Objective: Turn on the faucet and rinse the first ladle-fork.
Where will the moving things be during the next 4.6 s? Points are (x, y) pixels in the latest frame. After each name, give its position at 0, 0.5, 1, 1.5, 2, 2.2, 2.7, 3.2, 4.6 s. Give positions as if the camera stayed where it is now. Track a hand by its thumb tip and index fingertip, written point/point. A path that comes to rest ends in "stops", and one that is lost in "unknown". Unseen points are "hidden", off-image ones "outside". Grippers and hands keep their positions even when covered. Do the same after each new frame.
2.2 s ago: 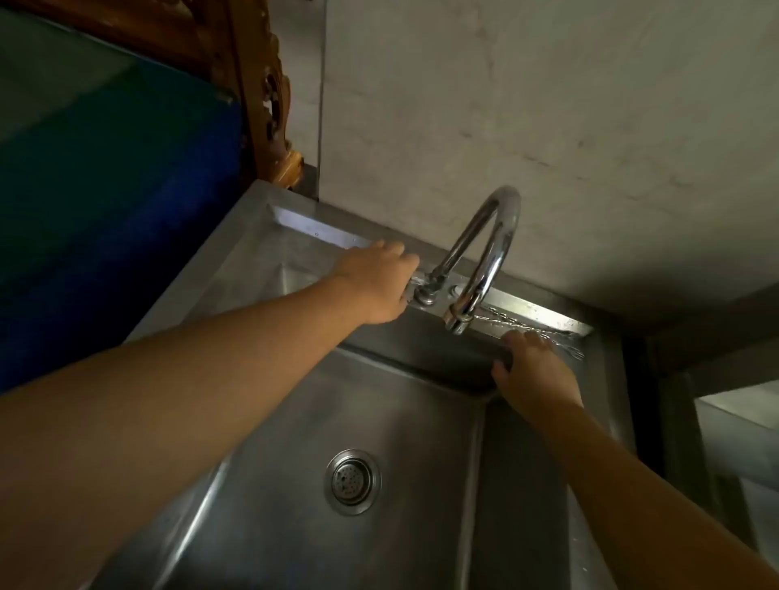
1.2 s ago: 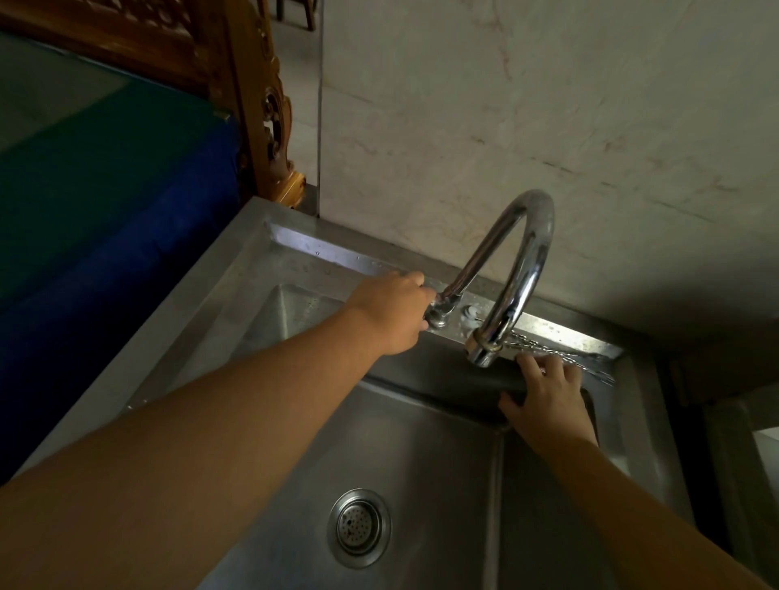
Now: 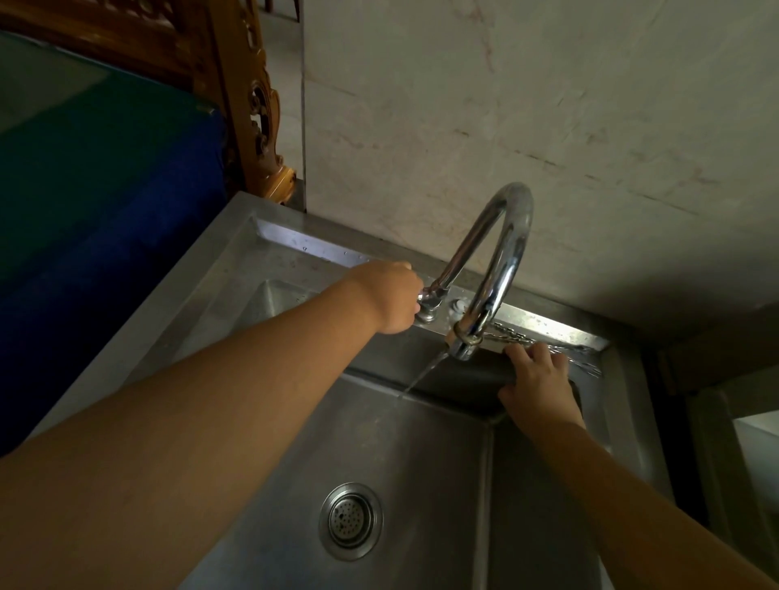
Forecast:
twisted steel ladle-fork: (533, 341) (533, 341) (533, 341) (519, 338) (554, 324) (567, 352) (449, 471) (383, 499) (403, 500)
left hand: (415, 304)/(409, 298) (416, 304)/(416, 291) (372, 363)/(370, 301) (372, 361)/(375, 291) (368, 365)/(375, 291) (371, 364)/(373, 293) (421, 416)/(425, 410) (406, 440)/(415, 444) (418, 432)/(430, 436)
right hand: (504, 391)/(507, 350) (504, 391)/(505, 348) (525, 368)/(518, 350) (520, 344)/(518, 335) (549, 331)/(552, 330) (554, 353)/(554, 346) (437, 455)/(433, 448) (406, 459)/(393, 473) (427, 358)/(405, 413)

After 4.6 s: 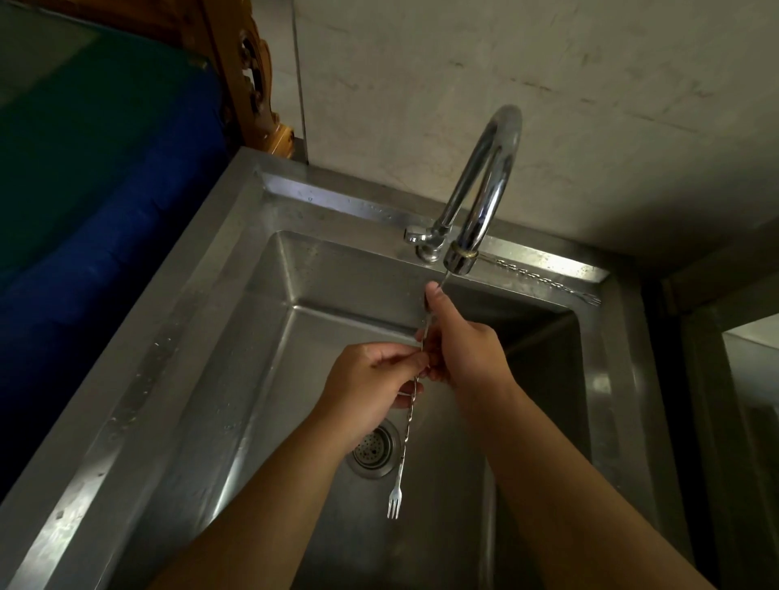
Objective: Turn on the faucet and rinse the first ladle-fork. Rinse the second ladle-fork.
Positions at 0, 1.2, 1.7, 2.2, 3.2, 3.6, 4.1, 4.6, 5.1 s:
twisted steel ladle-fork: (414, 395) (413, 380) (419, 378) (435, 379) (451, 462) stops
left hand: (426, 353)/(436, 354) (420, 353)/(426, 351) (428, 353)/(431, 348) (417, 344)/(416, 335) (383, 321)/(376, 242) stops
right hand: (431, 286)/(414, 338) (420, 329)/(416, 335) (428, 289)/(421, 331) (438, 337)/(433, 335) (457, 431)/(455, 426) (452, 424)/(458, 421) (473, 342)/(473, 334) (529, 277)/(530, 272) (538, 267)/(538, 268)

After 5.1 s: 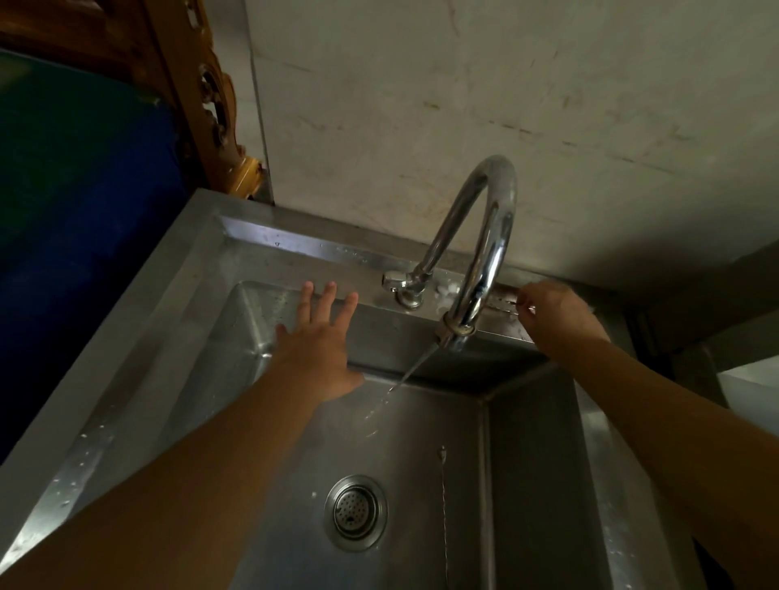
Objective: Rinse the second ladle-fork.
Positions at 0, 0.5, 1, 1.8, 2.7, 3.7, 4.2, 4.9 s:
twisted steel ladle-fork: (521, 307) (471, 391) (406, 478) (413, 541) (401, 510) (402, 497) (409, 491) (444, 507)
left hand: (361, 373)/(351, 286) (381, 365)/(362, 334) (417, 413)/(418, 394) (424, 428)/(430, 424) (413, 404)/(425, 401) (406, 412)/(427, 410) (409, 408)/(421, 406) (437, 409)/(438, 401)
right hand: (523, 308)/(523, 309) (465, 397)/(468, 395) (399, 473)/(399, 478) (416, 397)/(406, 417) (407, 369)/(393, 391) (408, 390)/(402, 405) (410, 350)/(404, 393) (422, 472)/(422, 462)

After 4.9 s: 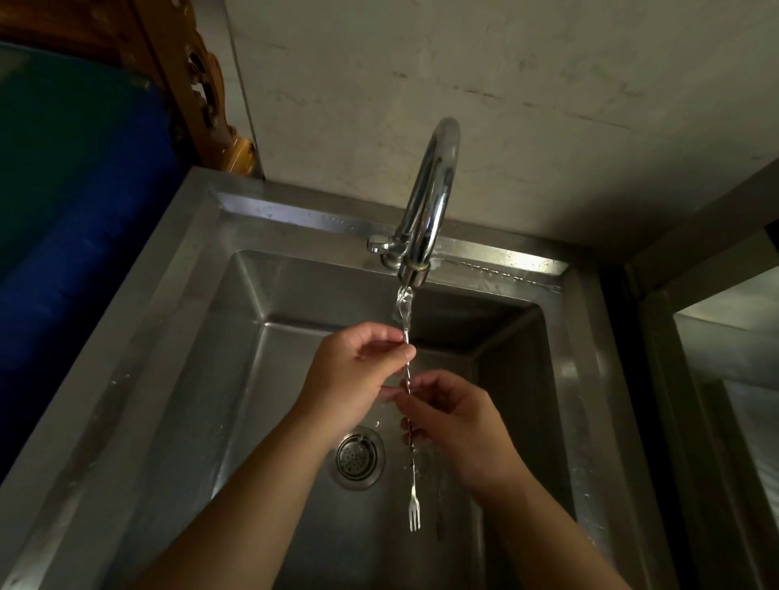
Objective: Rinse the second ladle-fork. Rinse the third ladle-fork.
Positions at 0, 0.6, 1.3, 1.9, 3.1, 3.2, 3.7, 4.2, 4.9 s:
twisted steel ladle-fork: (410, 411) (453, 458) (440, 460) stops
twisted steel ladle-fork: (495, 273) (495, 273) (495, 273) (495, 273) (482, 273) (476, 291) (388, 393) (373, 428) (385, 435)
left hand: (414, 349)/(413, 340) (344, 318)/(330, 255) (339, 327)/(331, 254) (341, 328)/(331, 256) (344, 323)/(331, 256) (347, 319)/(329, 257) (385, 353)/(391, 355) (389, 362)/(391, 360) (391, 362)/(398, 364)
right hand: (402, 401)/(402, 393) (450, 453)/(452, 450) (440, 445)/(443, 441) (435, 380)/(435, 370) (478, 281)/(482, 281) (469, 298)/(473, 296) (390, 389)/(388, 391) (380, 411)/(374, 411) (389, 345)/(384, 371)

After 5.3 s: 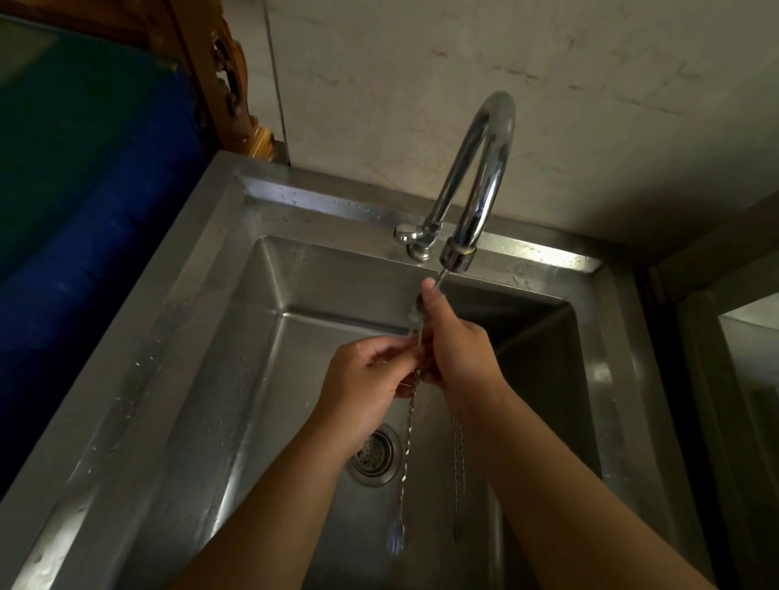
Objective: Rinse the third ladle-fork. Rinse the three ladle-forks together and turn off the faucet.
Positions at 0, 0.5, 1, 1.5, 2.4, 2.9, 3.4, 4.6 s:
twisted steel ladle-fork: (410, 416) (403, 411) (406, 406) (402, 396) (411, 397) (433, 403) (488, 458) (388, 406)
left hand: (424, 344)/(431, 342) (420, 342)/(427, 340) (419, 343)/(430, 342) (421, 365)/(432, 348) (422, 353)/(439, 336) (436, 354)/(448, 339) (385, 297)/(378, 231) (389, 385)/(404, 383)
right hand: (420, 285)/(407, 337) (413, 324)/(405, 339) (414, 337)/(407, 337) (412, 334)/(408, 352) (426, 338)/(417, 332) (432, 416)/(433, 396) (485, 459)/(484, 451) (453, 444)/(458, 446)

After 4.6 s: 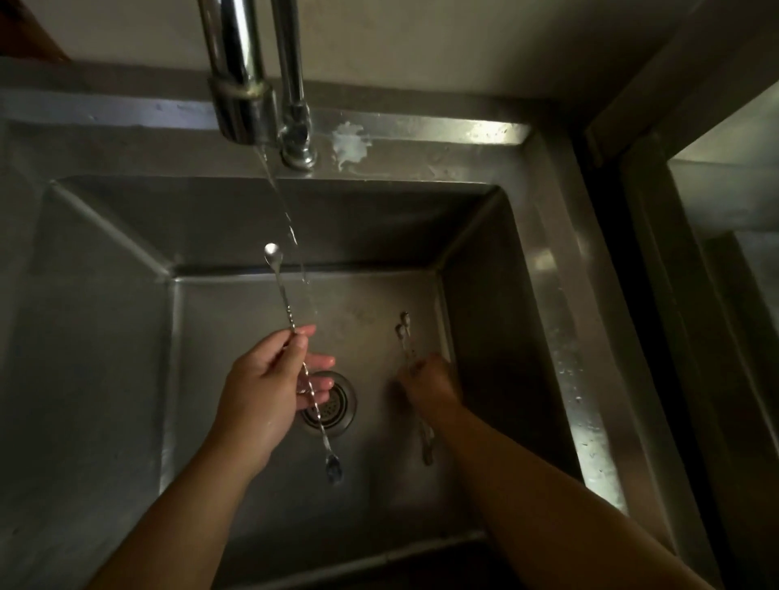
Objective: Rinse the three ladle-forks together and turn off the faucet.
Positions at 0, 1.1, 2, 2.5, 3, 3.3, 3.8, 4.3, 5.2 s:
twisted steel ladle-fork: (414, 392) (342, 388) (274, 397) (244, 371) (226, 284) (233, 281) (223, 329) (249, 353) (450, 340)
twisted steel ladle-fork: (417, 384) (333, 378) (262, 399) (232, 377) (212, 284) (221, 281) (208, 331) (237, 357) (452, 342)
twisted steel ladle-fork: (303, 362) (294, 399) (279, 387) (271, 359) (260, 284) (266, 280) (262, 321) (282, 344) (440, 332)
left hand: (298, 338)/(317, 331) (298, 359)/(314, 361) (285, 347)/(316, 356) (269, 337)/(315, 358) (266, 295)/(290, 330) (272, 296)/(298, 326) (272, 268)/(287, 340) (291, 283)/(320, 335) (275, 239)/(250, 136)
right hand: (404, 375)/(411, 375) (341, 375)/(343, 380) (295, 331)/(303, 332) (262, 243)/(267, 253) (258, 206)/(237, 209) (266, 218)/(251, 214) (270, 203)/(234, 219) (264, 207)/(254, 232) (468, 290)/(450, 282)

